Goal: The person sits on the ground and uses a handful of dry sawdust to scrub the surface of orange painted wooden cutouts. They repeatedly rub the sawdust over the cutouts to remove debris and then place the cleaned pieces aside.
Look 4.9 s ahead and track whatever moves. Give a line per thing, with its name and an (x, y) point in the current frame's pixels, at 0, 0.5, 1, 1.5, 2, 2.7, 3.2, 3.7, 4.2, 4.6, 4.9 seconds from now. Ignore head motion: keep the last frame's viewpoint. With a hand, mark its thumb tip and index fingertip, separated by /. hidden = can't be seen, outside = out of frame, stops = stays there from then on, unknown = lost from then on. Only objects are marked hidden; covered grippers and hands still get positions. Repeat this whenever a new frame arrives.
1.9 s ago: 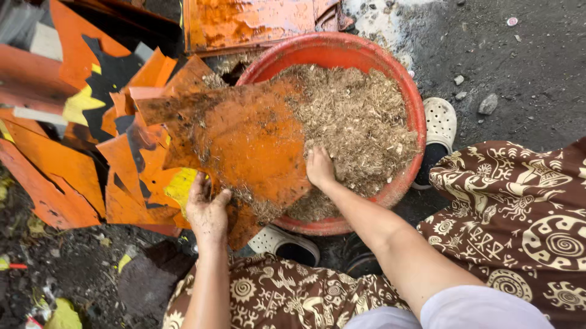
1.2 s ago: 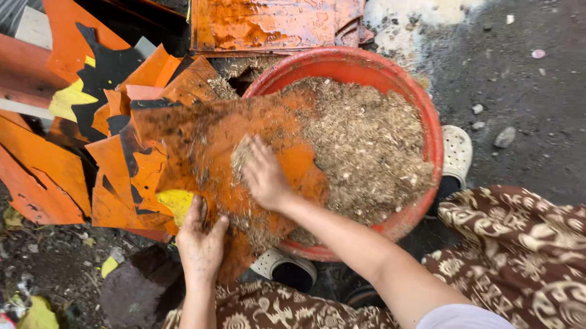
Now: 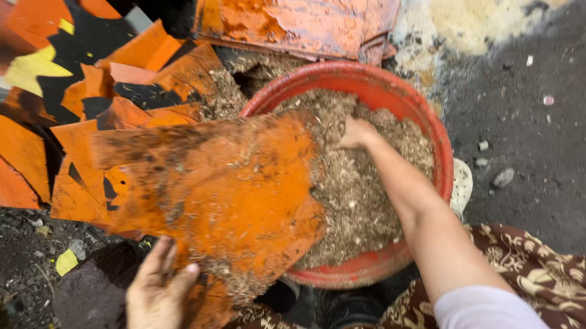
jagged orange painted sheet: (224, 196) (240, 203) (250, 208) (253, 212) (253, 212) (255, 209) (257, 229) (278, 215) (294, 235) (307, 229) (313, 225)
handful of sawdust: (346, 128) (352, 151) (334, 167) (312, 159) (320, 168) (322, 201) (268, 247) (301, 155) (260, 151) (270, 104) (324, 121)
left hand: (188, 273)/(161, 244) (221, 259)/(194, 228) (231, 259)/(203, 225) (232, 254)/(203, 224) (234, 253)/(205, 223) (238, 247)/(211, 217) (244, 270)/(226, 230) (267, 255)/(243, 214) (273, 197)/(239, 154) (277, 224)/(251, 167) (288, 232)/(275, 166)
right hand: (334, 148)/(352, 115) (335, 174)/(352, 139) (338, 169)/(338, 148) (285, 166)/(301, 147) (306, 161)/(320, 144) (312, 209)/(322, 190) (257, 239)/(257, 229) (291, 150)/(304, 131) (275, 157)/(271, 127) (274, 85)/(263, 75) (335, 84)/(311, 87)

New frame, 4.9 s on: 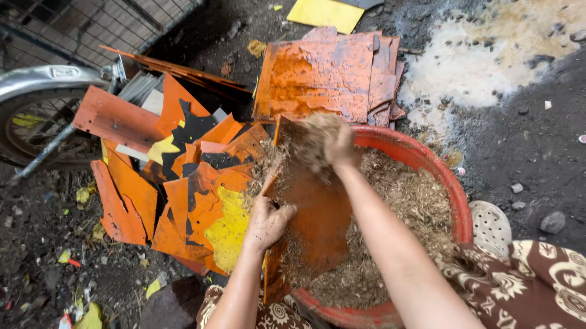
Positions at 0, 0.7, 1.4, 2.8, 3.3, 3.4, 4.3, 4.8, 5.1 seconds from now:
jagged orange painted sheet: (309, 201) (313, 203) (309, 196) (288, 204) (304, 196) (300, 194) (308, 187) (295, 191) (293, 193)
handful of sawdust: (319, 137) (328, 140) (314, 182) hidden (362, 203) (339, 209) (260, 234) (255, 240) (274, 236)
left hand: (293, 206)/(282, 159) (298, 202)/(287, 168) (296, 196)/(286, 174) (274, 245)/(257, 224) (268, 258)/(259, 248) (268, 256)/(258, 246) (279, 241)/(276, 237) (258, 242)/(266, 238) (251, 243)/(264, 241)
right hand: (319, 112)/(310, 118) (336, 128)/(326, 126) (301, 182)/(309, 155) (342, 235)/(342, 213) (364, 213)/(361, 198) (334, 216)/(331, 199) (272, 247)/(262, 242) (270, 247)/(258, 247) (275, 246)/(267, 247)

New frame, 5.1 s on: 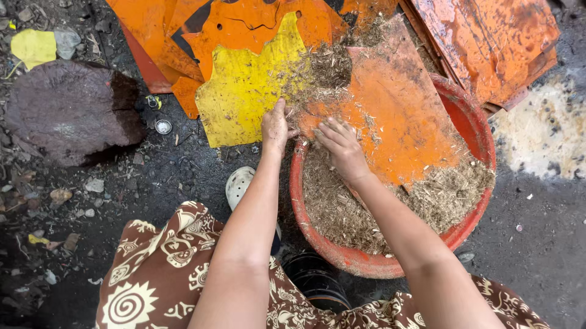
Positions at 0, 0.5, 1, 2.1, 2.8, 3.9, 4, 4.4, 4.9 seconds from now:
jagged orange painted sheet: (389, 114) (396, 116) (393, 113) (406, 113) (407, 115) (403, 118) (398, 120) (397, 124) (392, 121)
handful of sawdust: (326, 131) (341, 104) (321, 100) (349, 117) (352, 112) (397, 98) (437, 66) (437, 41) (440, 99)
left hand: (279, 101)/(287, 110) (309, 126)/(300, 109) (332, 145)/(294, 107) (336, 141)/(292, 108) (339, 143)/(297, 106) (338, 147)/(312, 107) (337, 146)/(312, 110) (333, 143)/(309, 111) (334, 140)/(310, 103)
right hand: (314, 140)/(305, 133) (338, 108)/(333, 97) (338, 110)/(330, 95) (344, 112)/(344, 108) (362, 109)/(364, 104) (385, 89)/(381, 92) (408, 67)/(410, 65) (405, 52)/(401, 40) (443, 87)/(441, 87)

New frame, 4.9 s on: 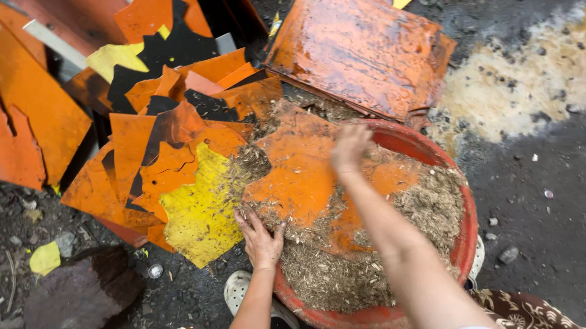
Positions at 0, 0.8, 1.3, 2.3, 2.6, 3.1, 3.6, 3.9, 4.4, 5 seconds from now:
jagged orange painted sheet: (325, 178) (321, 181) (318, 179) (328, 193) (336, 193) (337, 181) (264, 199) (269, 195) (262, 200) (269, 198)
handful of sawdust: (351, 139) (339, 210) (329, 228) hidden hidden hidden (372, 185) (346, 179) (344, 158) (356, 190)
left hand: (285, 223)/(248, 206) (281, 227)/(244, 212) (282, 227)/(245, 212) (262, 211)/(241, 205) (267, 195)/(248, 195) (263, 203)/(229, 210) (225, 239)/(180, 234) (316, 250)/(303, 197) (319, 251)/(308, 199) (320, 244)/(305, 197)
right hand: (345, 130)/(345, 130) (331, 200)/(330, 201) (317, 235)/(320, 232) (364, 252)/(375, 224) (382, 241)/(391, 217) (419, 229)/(437, 208) (364, 196)/(377, 176) (352, 188)/(355, 161) (343, 171)/(344, 149) (352, 186)/(359, 174)

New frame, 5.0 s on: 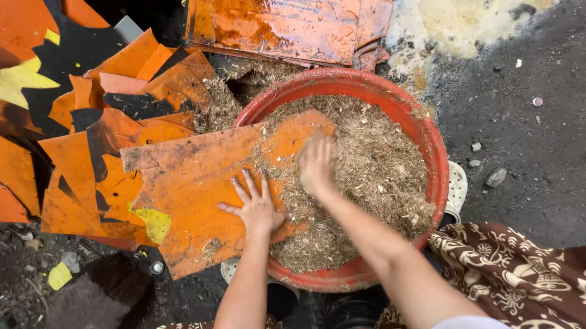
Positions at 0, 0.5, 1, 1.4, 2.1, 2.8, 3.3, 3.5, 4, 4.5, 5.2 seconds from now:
jagged orange painted sheet: (224, 187) (240, 191) (237, 187) (266, 245) (247, 179) (251, 216) (281, 215) (277, 192) (280, 157) (286, 161) (286, 151)
handful of sawdust: (315, 154) hidden hidden hidden hidden hidden hidden hidden hidden (346, 203) (329, 188)
left hand: (289, 217)/(261, 176) (199, 220)/(145, 217) (156, 199)/(151, 186) (157, 259)/(143, 263) (222, 202)/(200, 190) (221, 225)/(213, 222) (179, 254)/(167, 251) (208, 237)/(191, 236) (236, 219)/(207, 219) (258, 223)/(222, 214) (264, 223)/(224, 213)
right hand: (309, 151)/(315, 136) (318, 216)/(319, 180) (363, 190)/(389, 148) (420, 191)/(458, 143) (349, 191)/(358, 161) (303, 284)/(304, 245) (335, 180)/(331, 168) (314, 151)/(301, 133) (360, 267)/(366, 221) (355, 217)/(352, 187) (328, 204)/(310, 180)

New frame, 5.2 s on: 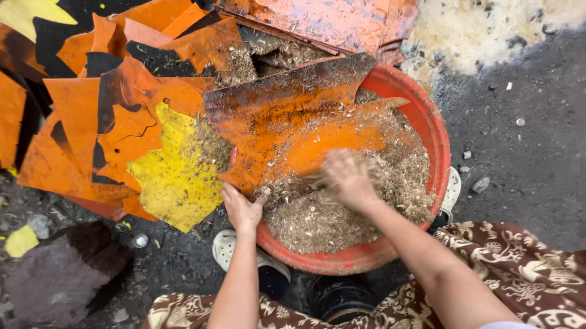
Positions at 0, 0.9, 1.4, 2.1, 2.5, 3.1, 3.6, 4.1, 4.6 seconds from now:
jagged orange painted sheet: (298, 128) (295, 127) (297, 125) (292, 132) (288, 134) (286, 130) (305, 129) (305, 130) (298, 128)
handful of sawdust: (339, 169) (279, 142) (248, 110) (326, 164) (297, 180) (332, 118) (311, 171) (259, 160) (266, 150)
right hand: (335, 185)/(321, 159) (268, 149)/(260, 121) (250, 128)/(241, 100) (327, 155)/(319, 138) (301, 183)/(288, 168) (329, 130)/(329, 112) (302, 177)/(312, 150) (255, 179)/(235, 162) (259, 164)/(247, 144)

